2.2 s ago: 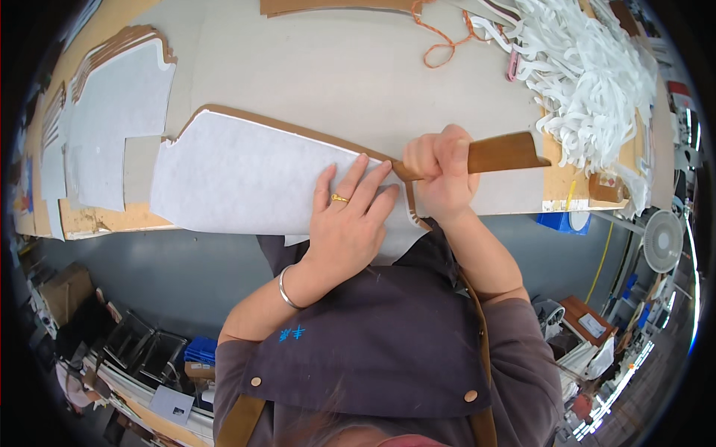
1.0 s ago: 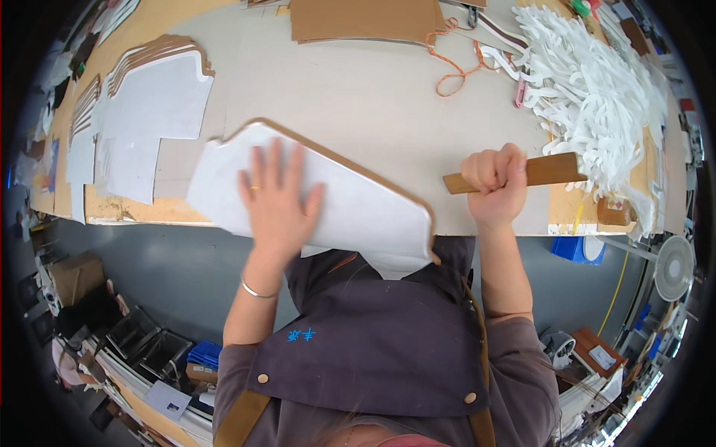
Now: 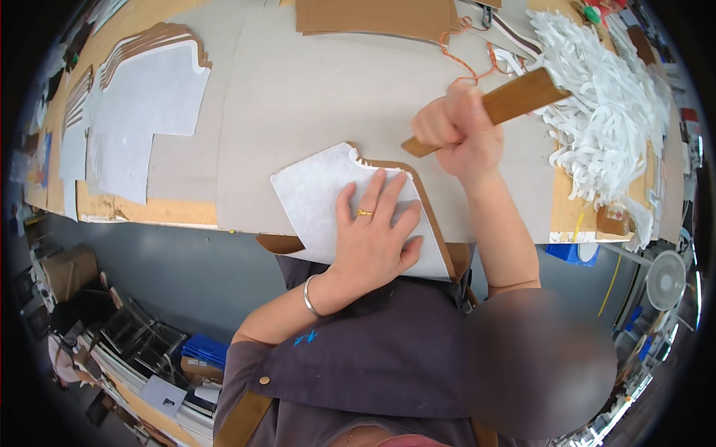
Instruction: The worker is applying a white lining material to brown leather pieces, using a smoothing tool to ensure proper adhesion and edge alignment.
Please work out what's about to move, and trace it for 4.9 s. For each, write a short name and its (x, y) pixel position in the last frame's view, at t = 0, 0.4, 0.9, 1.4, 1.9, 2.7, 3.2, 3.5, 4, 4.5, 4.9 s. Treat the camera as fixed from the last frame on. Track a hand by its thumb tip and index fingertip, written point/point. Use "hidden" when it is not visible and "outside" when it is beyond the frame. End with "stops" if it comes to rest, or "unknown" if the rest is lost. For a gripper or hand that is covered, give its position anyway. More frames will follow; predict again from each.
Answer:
brown leather piece with white lining: (369, 229) (370, 229) (368, 228) (378, 229) (368, 223) (374, 218) (260, 159) (313, 170) (307, 77) outside outside
flat wooden smoothing stick: (483, 112) (438, 130) (498, 161) (482, 168) (476, 154) (508, 112) stops
left hand: (413, 237)/(412, 206) (413, 237)/(413, 206) (412, 237)/(413, 206) (392, 182)/(397, 168) (370, 261)/(377, 242) (314, 227)/(295, 221) (345, 277)/(346, 289) (308, 217)/(297, 191) (183, 134)/(145, 103) (214, 78)/(200, 61) (192, 95)/(190, 99)
right hand: (457, 95)/(452, 133) (426, 113)/(430, 147) (466, 139)/(455, 168) (471, 147)/(460, 174) (464, 135)/(455, 165) (490, 123)/(498, 123) (478, 150)/(465, 126) (451, 161)/(464, 119) (479, 95)/(477, 67) (432, 23)/(430, 4) (326, 111)/(312, 105)

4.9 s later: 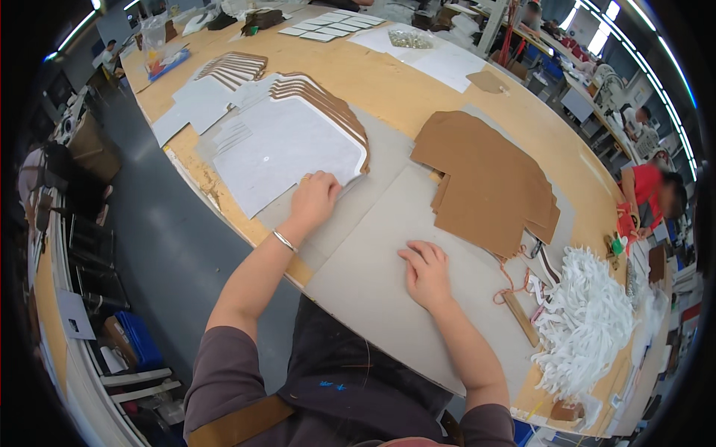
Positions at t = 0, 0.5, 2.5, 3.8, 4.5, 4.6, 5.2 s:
flat wooden smoothing stick: (521, 318) (521, 318) (521, 318) (531, 317) (517, 353) (493, 363) (482, 366)
brown leather piece with white lining: (291, 151) (323, 224) (394, 325) (385, 329) (389, 332) (390, 331) (386, 327)
left hand: (331, 182)/(328, 183) (376, 281)/(380, 266) (437, 344)/(448, 345) (427, 362)/(447, 361) (415, 361)/(437, 353) (418, 361)/(441, 351) (419, 362)/(443, 347)
right hand: (408, 265)/(404, 256) (434, 261)/(429, 255) (452, 367)/(450, 356) (523, 331)/(529, 315) (509, 361)/(516, 344) (474, 367)/(478, 348) (459, 372)/(460, 354)

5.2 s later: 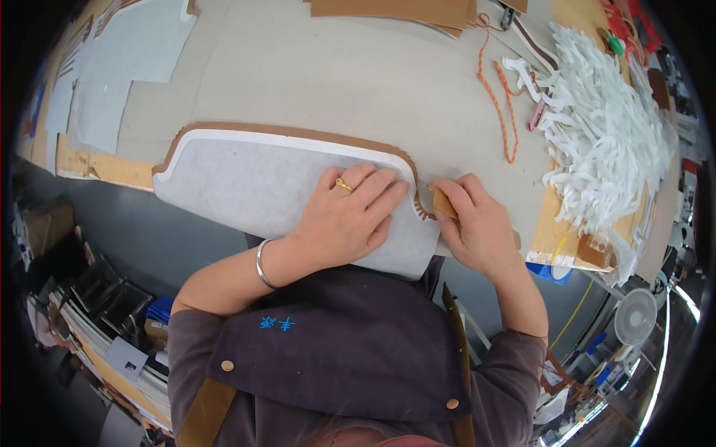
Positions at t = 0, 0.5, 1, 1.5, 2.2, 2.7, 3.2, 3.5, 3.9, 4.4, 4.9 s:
flat wooden smoothing stick: (470, 215) (469, 225) (481, 196) (480, 174) (465, 122) (444, 90) (419, 74) (441, 95) (484, 142) (463, 121) (405, 90)
left hand: (379, 215)/(405, 185) (382, 215)/(403, 187) (384, 220)/(404, 185) (382, 219)/(400, 186) (380, 221)/(397, 190) (383, 223)/(399, 191) (385, 224)/(402, 194) (373, 223)/(387, 183) (394, 232)/(412, 201) (390, 228)/(407, 200) (394, 233)/(411, 203)
right hand: (445, 215)/(436, 188) (431, 229)/(426, 187) (442, 206)/(435, 180) (446, 195)/(431, 174) (437, 173)/(416, 156) (417, 163)/(416, 160) (406, 160)/(390, 151) (427, 156)/(405, 147) (460, 193)/(443, 180) (436, 185)/(422, 176) (384, 157)/(378, 150)

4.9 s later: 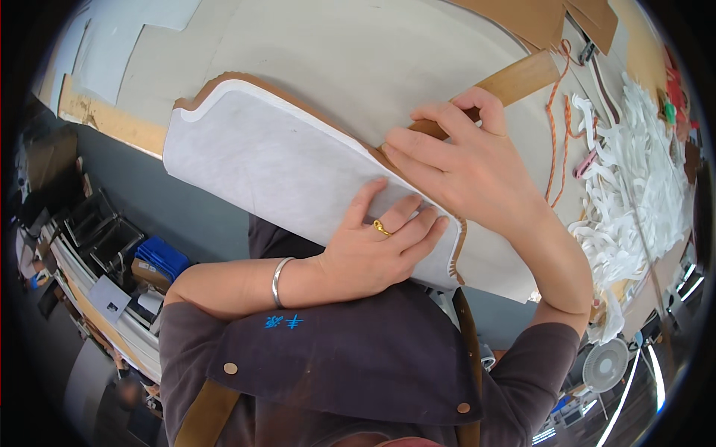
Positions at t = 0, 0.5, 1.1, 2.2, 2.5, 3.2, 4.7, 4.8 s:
flat wooden smoothing stick: (470, 104) (407, 39) (417, 73) (452, 98) (426, 78) (385, 74) (460, 84) (460, 84)
brown leather piece with white lining: (308, 179) (300, 177) (309, 195) (334, 219) (332, 222) (323, 227) (307, 219) (305, 218)
left hand: (410, 245)/(436, 220) (418, 240)/(440, 220) (317, 186)/(314, 134) (362, 248)/(371, 205) (361, 248)/(370, 207) (358, 239)/(369, 209) (291, 155)/(301, 155) (290, 151)/(297, 152)
right hand: (421, 166)/(418, 158) (355, 107)/(333, 97) (364, 116)/(339, 108) (405, 170)/(389, 159) (394, 170)/(388, 163) (371, 171)/(353, 167) (343, 182)/(327, 170) (339, 182)/(323, 165)

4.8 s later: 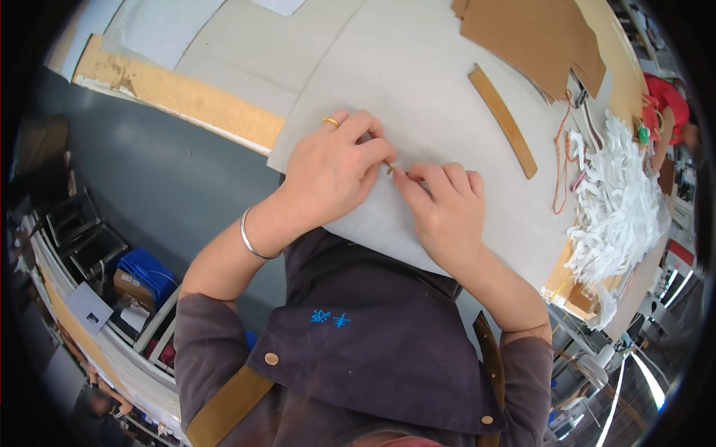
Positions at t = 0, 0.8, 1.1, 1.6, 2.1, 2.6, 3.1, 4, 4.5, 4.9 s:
brown leather piece with white lining: (380, 219) (406, 226) (415, 227) (593, 291) (398, 152) (394, 159) (454, 168) (448, 168) (446, 171) (443, 172)
metal snips with orange cord: (581, 98) (581, 98) (581, 98) (581, 98) (581, 104) (616, 139) (559, 146) (370, 216) (363, 222) (359, 225)
left hand: (371, 158)/(382, 158) (392, 182)/(422, 171) (395, 184)/(422, 173) (557, 253)/(630, 172) (269, 166)/(240, 139) (292, 185)/(284, 170) (379, 229)/(377, 202) (355, 216)/(362, 214) (355, 230)/(364, 220) (357, 235)/(369, 223)
right hand: (413, 189)/(402, 173) (442, 213)/(450, 193) (444, 210)/(445, 195) (574, 110)/(579, 103) (574, 103)/(583, 103) (605, 138)/(614, 121) (542, 143)/(539, 131) (379, 221)/(397, 209) (375, 225)/(391, 210) (369, 230)/(391, 219)

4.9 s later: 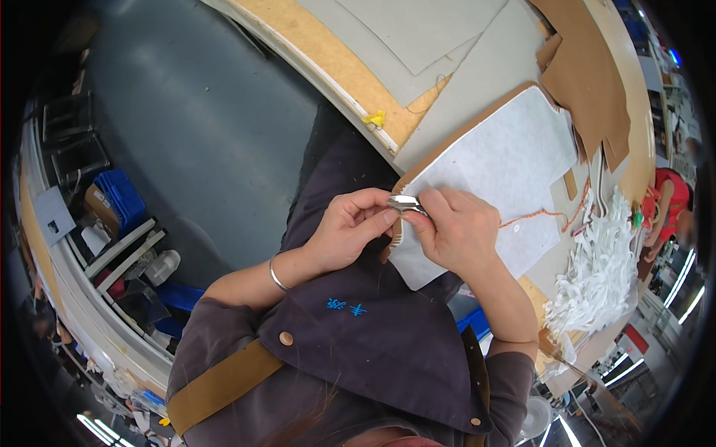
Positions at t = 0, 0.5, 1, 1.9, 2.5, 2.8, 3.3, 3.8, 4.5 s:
brown leather piece with white lining: (490, 182) (490, 182) (492, 182) (492, 181) (494, 180) (495, 181) (495, 181) (499, 215) (500, 222)
metal snips with orange cord: (407, 203) (411, 204) (409, 202) (416, 199) (416, 200) (417, 196) (423, 194) (582, 190) (523, 215)
left hand: (392, 214)/(404, 207) (390, 216)/(399, 201) (391, 221)/(401, 209) (389, 218)/(400, 194) (388, 219)/(400, 195) (389, 221)/(401, 193) (389, 217)/(401, 192) (429, 273)/(442, 248) (452, 255)/(445, 256)
right hand: (404, 213)/(428, 209) (407, 211)/(431, 210) (408, 211)/(430, 208) (409, 208)/(431, 206) (406, 207)/(425, 207) (408, 204)/(427, 205) (416, 199)/(430, 200) (585, 188)/(561, 196) (504, 213)/(503, 209)

